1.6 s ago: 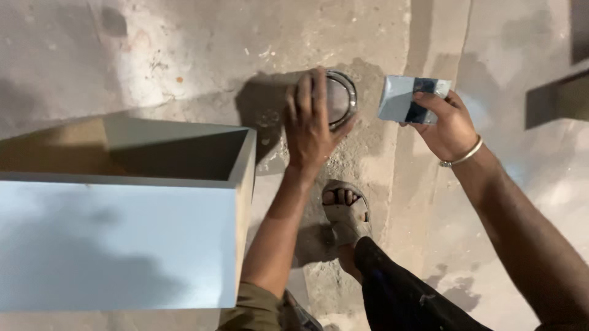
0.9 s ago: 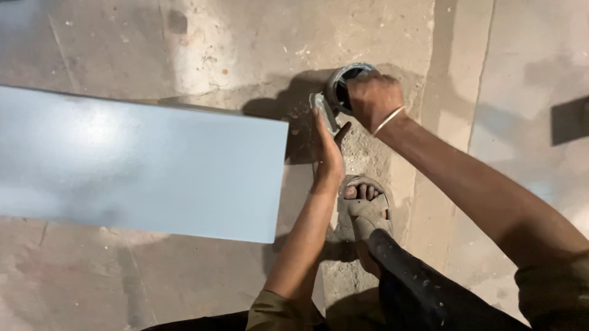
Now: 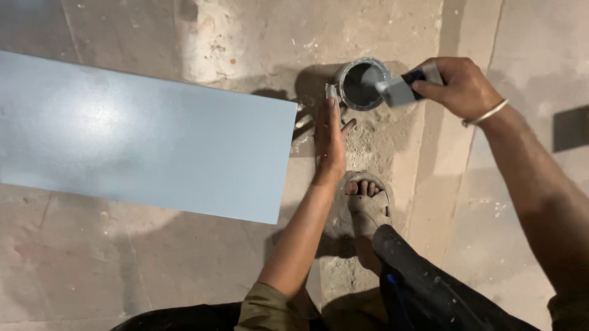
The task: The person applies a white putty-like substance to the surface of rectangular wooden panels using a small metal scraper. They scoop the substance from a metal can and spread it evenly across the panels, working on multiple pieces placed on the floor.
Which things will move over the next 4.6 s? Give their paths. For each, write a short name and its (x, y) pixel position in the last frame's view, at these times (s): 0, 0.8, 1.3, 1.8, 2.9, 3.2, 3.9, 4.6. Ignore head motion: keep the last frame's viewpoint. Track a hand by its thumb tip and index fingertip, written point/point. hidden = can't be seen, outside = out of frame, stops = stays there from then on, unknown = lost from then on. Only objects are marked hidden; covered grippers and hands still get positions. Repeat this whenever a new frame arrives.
small metal scraper: (409, 86) (374, 88) (387, 95) (407, 111) (462, 118) (457, 168) (267, 245) (262, 235)
round metal can lid: (332, 103) (333, 103) (324, 105) (344, 91) (356, 94) stops
left hand: (329, 106)/(325, 92) (328, 104)/(326, 90) (310, 107)/(308, 93) (344, 96)/(329, 74) (41, 102)/outside (135, 253)/(108, 223) (207, 74)/(201, 100) (207, 69)/(200, 102)
right hand: (415, 90)/(415, 83) (382, 102)/(374, 102) (393, 100)/(390, 93) (415, 107)/(413, 97) (479, 125)/(454, 108) (464, 173)/(442, 169) (291, 259)/(255, 236) (265, 240)/(256, 222)

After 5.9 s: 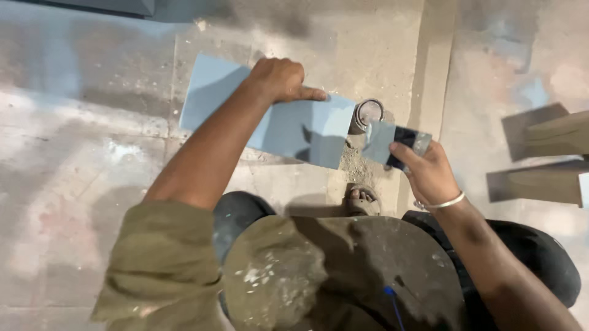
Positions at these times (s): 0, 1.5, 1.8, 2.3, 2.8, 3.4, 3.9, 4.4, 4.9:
small metal scraper: (398, 146) (290, 73) (325, 130) (335, 131) (317, 133) (344, 170) (335, 168) (343, 150) (336, 138)
light blue wooden drawer: (269, 112) (294, 134) (293, 131) (293, 130) (292, 129) (291, 128) (294, 123) (270, 105) (263, 100)
left hand: (326, 101)/(289, 96) (252, 103)/(240, 97) (253, 100)/(238, 91) (254, 101)/(242, 92) (255, 101)/(243, 93) (254, 101)/(254, 98) (257, 102)/(265, 103) (231, 110)/(251, 100) (281, 118)/(286, 118)
right hand: (393, 147)/(387, 144) (306, 74)/(290, 63) (323, 123)/(320, 118) (341, 142)/(321, 125) (319, 135)/(317, 130) (360, 173)/(338, 171) (334, 167)/(328, 159) (359, 165)/(341, 147) (342, 149)/(328, 133)

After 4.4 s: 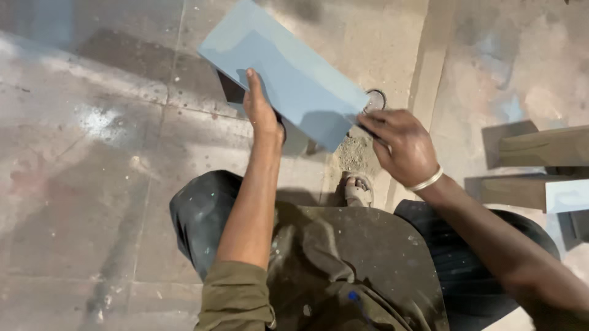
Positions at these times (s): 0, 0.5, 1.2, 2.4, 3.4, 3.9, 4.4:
small metal scraper: (363, 122) (354, 112) (354, 131) (393, 126) (504, 133) outside outside
light blue wooden drawer: (287, 75) (280, 70) (276, 72) (279, 72) (431, 54) outside outside
left hand: (251, 72)/(267, 68) (300, 88)/(298, 93) (298, 90)/(300, 89) (298, 90)/(301, 91) (403, 124)/(379, 136) outside/(561, 147) outside
right hand: (376, 138)/(362, 118) (359, 123)/(347, 106) (359, 131)/(348, 124) (390, 130)/(380, 121) (514, 140)/(504, 137) outside outside

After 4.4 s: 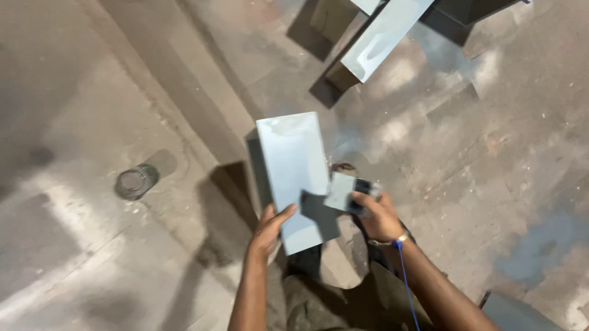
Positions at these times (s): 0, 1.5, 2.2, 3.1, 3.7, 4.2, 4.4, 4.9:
small metal scraper: (351, 194) (325, 170) (144, 156) outside (32, 140) (1, 134) (6, 149) (29, 155)
light blue wooden drawer: (296, 181) (352, 120) (352, 120) hidden hidden hidden hidden hidden
metal putty can: (136, 182) (136, 182) (110, 188) outside (12, 161) stops
round metal can lid: (131, 184) (131, 184) (110, 186) outside (15, 159) outside outside outside
left hand: (295, 205)/(294, 199) (235, 174)/(214, 181) (129, 184)/(95, 181) outside (42, 164)/(1, 151) outside outside outside
right hand: (353, 195)/(345, 190) (325, 168)/(324, 167) (145, 154)/(141, 154) outside (31, 140)/(35, 135) (3, 137)/(9, 134) (7, 150)/(15, 143) (33, 155)/(37, 149)

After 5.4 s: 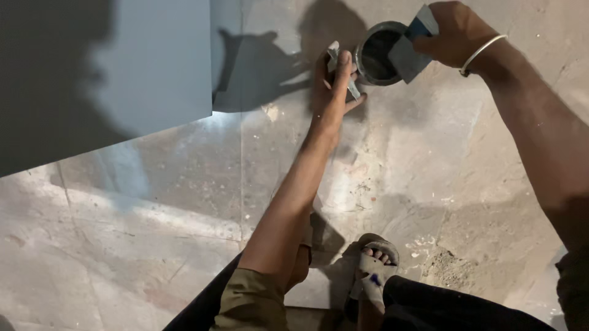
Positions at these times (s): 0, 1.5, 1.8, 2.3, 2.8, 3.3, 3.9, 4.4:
small metal scraper: (414, 44) (299, 46) (222, 95) (162, 123) (166, 114) (195, 109) (197, 108) (224, 112)
round metal can lid: (344, 72) hidden (384, 53) stops
left hand: (345, 59)/(333, 48) (372, 125)/(366, 81) (244, 180)/(238, 150) (199, 165)/(196, 148) (185, 156)/(193, 145) (181, 158)/(188, 148) (152, 155)/(184, 146) (150, 152)/(191, 144)
right hand: (418, 40)/(423, 31) (324, 53)/(318, 47) (229, 98)/(225, 84) (189, 143)/(169, 116) (181, 135)/(163, 107) (201, 131)/(196, 108) (200, 116)/(196, 117) (225, 120)/(223, 108)

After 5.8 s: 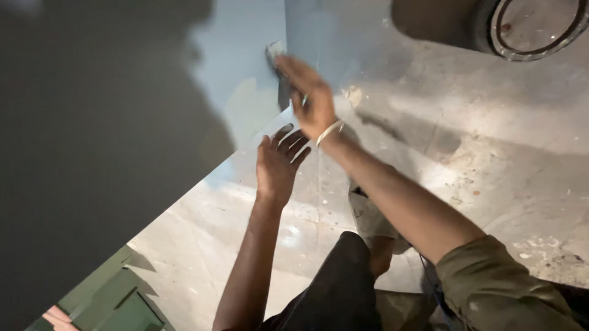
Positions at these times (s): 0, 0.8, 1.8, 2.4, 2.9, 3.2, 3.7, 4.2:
small metal scraper: (277, 61) (280, 98) (290, 118) (284, 97) (275, 142) (300, 91) (326, 109) (355, 23)
left hand: (264, 135)/(291, 125) (269, 133)/(294, 125) (259, 146)/(286, 135) (254, 148)/(282, 136) (251, 150)/(279, 138) (252, 153)/(281, 141) (259, 152)/(281, 140) (289, 127)/(305, 124)
right hand: (299, 91)/(281, 60) (302, 102)/(285, 86) (301, 122)/(291, 99) (295, 115)/(281, 99) (285, 143)/(279, 120) (302, 99)/(299, 97) (331, 108)/(328, 105) (351, 31)/(349, 15)

